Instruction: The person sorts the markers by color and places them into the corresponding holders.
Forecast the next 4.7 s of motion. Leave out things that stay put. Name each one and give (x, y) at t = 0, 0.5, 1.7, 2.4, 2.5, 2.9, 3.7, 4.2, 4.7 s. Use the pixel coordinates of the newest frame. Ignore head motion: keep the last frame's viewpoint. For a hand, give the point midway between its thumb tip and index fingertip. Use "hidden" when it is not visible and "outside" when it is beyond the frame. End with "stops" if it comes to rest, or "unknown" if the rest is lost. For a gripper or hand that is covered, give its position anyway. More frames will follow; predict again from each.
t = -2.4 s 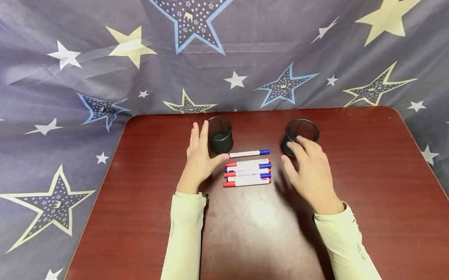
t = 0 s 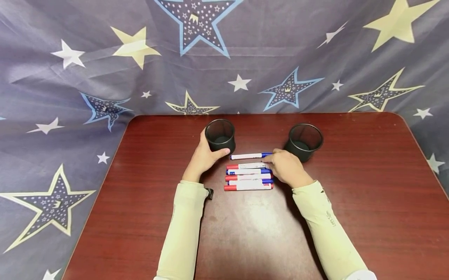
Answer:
red-capped white marker: (248, 166) (249, 166) (252, 126) (240, 123) (238, 121) (241, 130) (219, 130) (215, 131) (215, 129)
right hand: (258, 163) (258, 164) (244, 142) (238, 137) (240, 137) (247, 128) (213, 121) (209, 124) (209, 123)

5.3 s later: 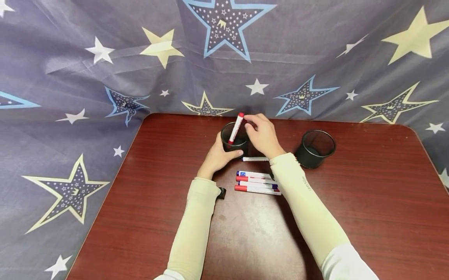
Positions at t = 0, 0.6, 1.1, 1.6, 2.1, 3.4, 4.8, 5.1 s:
red-capped white marker: (258, 180) (258, 180) (258, 180) (259, 179) (257, 178) (263, 139) (238, 137) (239, 137)
right hand: (239, 121) (264, 151) (275, 178) (267, 179) (261, 179) (266, 140) (233, 134) (233, 134)

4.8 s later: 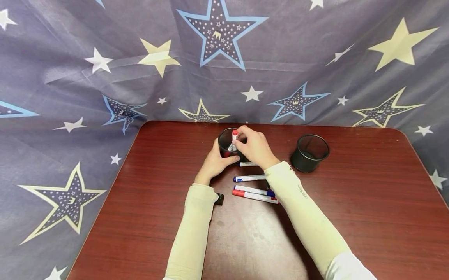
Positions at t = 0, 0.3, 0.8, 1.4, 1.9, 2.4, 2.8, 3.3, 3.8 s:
right hand: (229, 139) (230, 139) (230, 139) (249, 148) (268, 200) (266, 196) (266, 197) (262, 199) (263, 196)

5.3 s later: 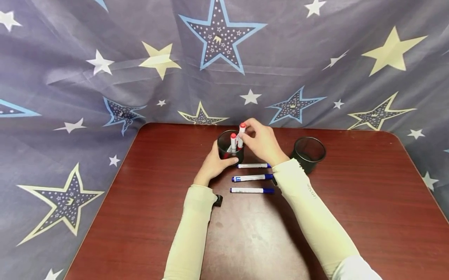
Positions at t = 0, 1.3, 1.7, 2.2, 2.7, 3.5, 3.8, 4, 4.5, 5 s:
red-capped white marker: (241, 137) (240, 141) (237, 142) (228, 145) stops
left hand: (224, 148) (225, 148) (225, 148) (224, 148) (224, 148) (221, 155) (222, 155) (223, 154) (226, 168) (235, 176)
right hand: (235, 130) (235, 138) (237, 138) (260, 144) (310, 150) (310, 149) (305, 151) (303, 152) (300, 154) (299, 155)

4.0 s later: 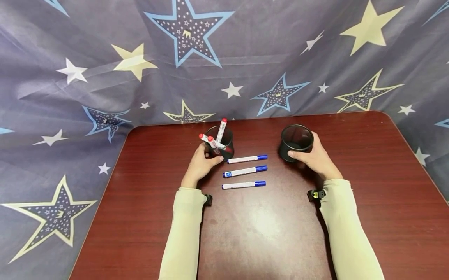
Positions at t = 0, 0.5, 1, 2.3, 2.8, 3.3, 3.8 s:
blue-capped white marker: (245, 171) (245, 171) (246, 170) (295, 135) (301, 138) stops
left hand: (211, 152) (215, 165) (224, 173) (289, 122) (301, 128) (303, 130) (293, 126)

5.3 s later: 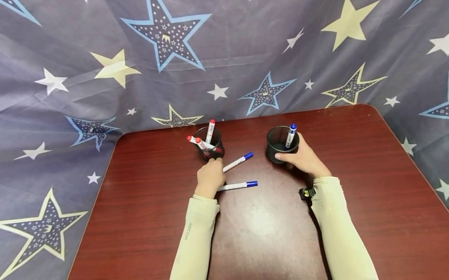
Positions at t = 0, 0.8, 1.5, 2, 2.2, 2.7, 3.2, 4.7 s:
blue-capped white marker: (236, 163) (245, 153) (254, 144) (283, 131) (284, 136) (285, 140) stops
left hand: (216, 169) (228, 153) (242, 134) (277, 119) (280, 125) (281, 130) (282, 128) (211, 190)

